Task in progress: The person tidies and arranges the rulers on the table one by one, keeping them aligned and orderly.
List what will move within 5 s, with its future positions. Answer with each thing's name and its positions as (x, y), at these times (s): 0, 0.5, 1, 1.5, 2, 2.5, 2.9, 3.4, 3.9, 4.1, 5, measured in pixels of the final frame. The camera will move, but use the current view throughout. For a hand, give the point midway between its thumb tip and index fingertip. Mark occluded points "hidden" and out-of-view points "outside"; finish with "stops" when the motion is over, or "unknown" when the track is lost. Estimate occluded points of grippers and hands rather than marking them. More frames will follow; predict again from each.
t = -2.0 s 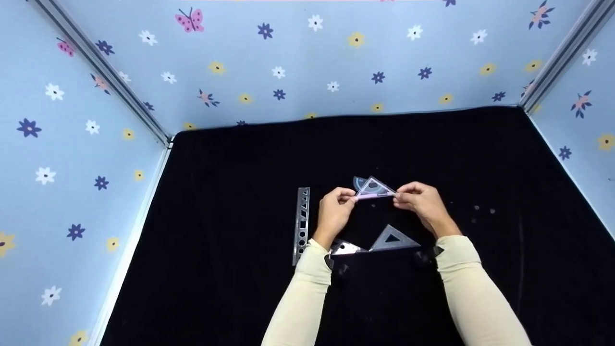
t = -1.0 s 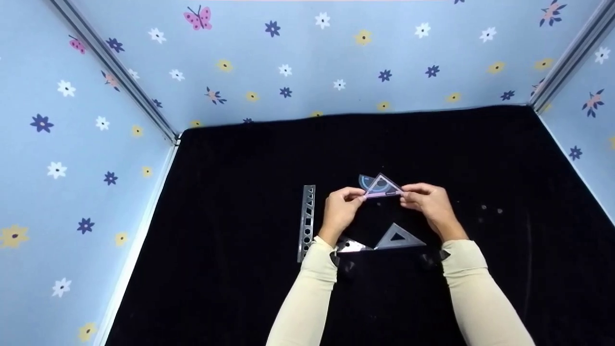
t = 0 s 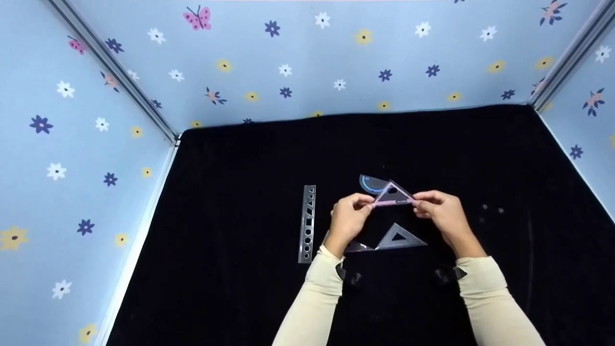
pink transparent isosceles set square: (393, 196) (398, 199) (406, 205) (412, 209) (419, 215) (427, 219) (434, 221) (444, 226) (445, 228) (446, 228) (449, 235)
left hand: (366, 198) (372, 202) (379, 208) (385, 210) (393, 215) (400, 219) (408, 223) (418, 229) (417, 231) (418, 230) (419, 238)
right hand: (406, 195) (412, 200) (419, 205) (426, 209) (434, 215) (442, 219) (450, 221) (461, 225) (462, 226) (463, 227) (465, 232)

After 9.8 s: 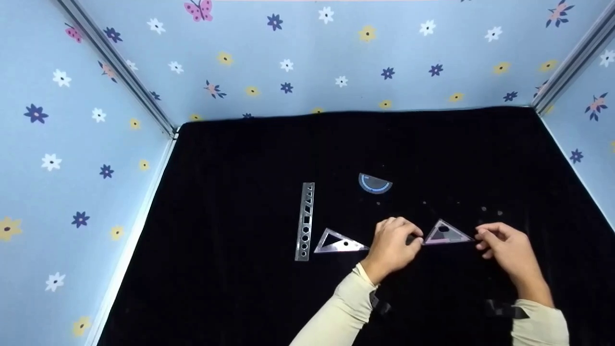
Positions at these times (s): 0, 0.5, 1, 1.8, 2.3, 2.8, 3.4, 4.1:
left hand: (414, 233) (396, 217) (376, 207) (371, 213) (364, 203) (353, 186) (349, 173) (354, 175)
right hand: (471, 225) (465, 223) (434, 212) (389, 193) (388, 184) stops

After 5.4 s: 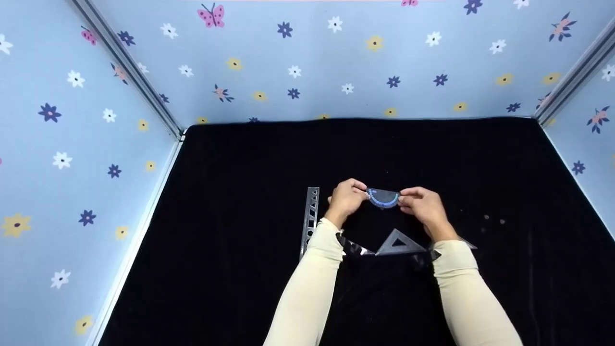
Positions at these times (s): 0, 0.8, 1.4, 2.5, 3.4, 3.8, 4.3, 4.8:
blue semicircular protractor: (382, 198) (382, 197) (382, 194) (381, 198) (387, 200) (388, 201) (395, 204) (399, 208)
left hand: (361, 188) (361, 184) (359, 182) (358, 190) (364, 196) (366, 198) (371, 204) (375, 206)
right hand: (393, 192) (392, 189) (391, 188) (392, 192) (397, 194) (398, 198) (403, 201) (408, 205)

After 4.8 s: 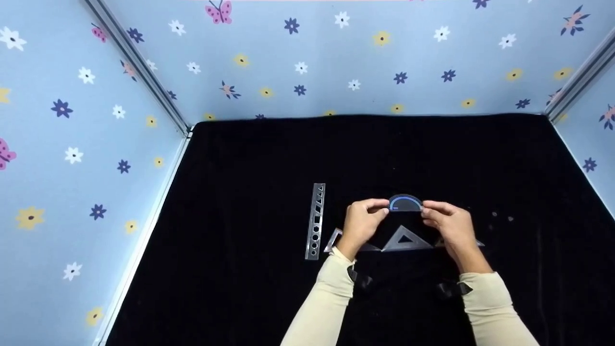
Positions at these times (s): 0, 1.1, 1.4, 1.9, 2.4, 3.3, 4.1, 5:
blue semicircular protractor: (406, 204) (425, 214) (434, 215) (451, 220) (469, 224) (489, 226) (504, 236) (505, 233)
left hand: (381, 202) (400, 214) (409, 217) (429, 222) (447, 227) (468, 234) (480, 246) (481, 243)
right hand: (415, 202) (435, 213) (443, 213) (461, 216) (481, 219) (500, 222) (515, 229) (519, 229)

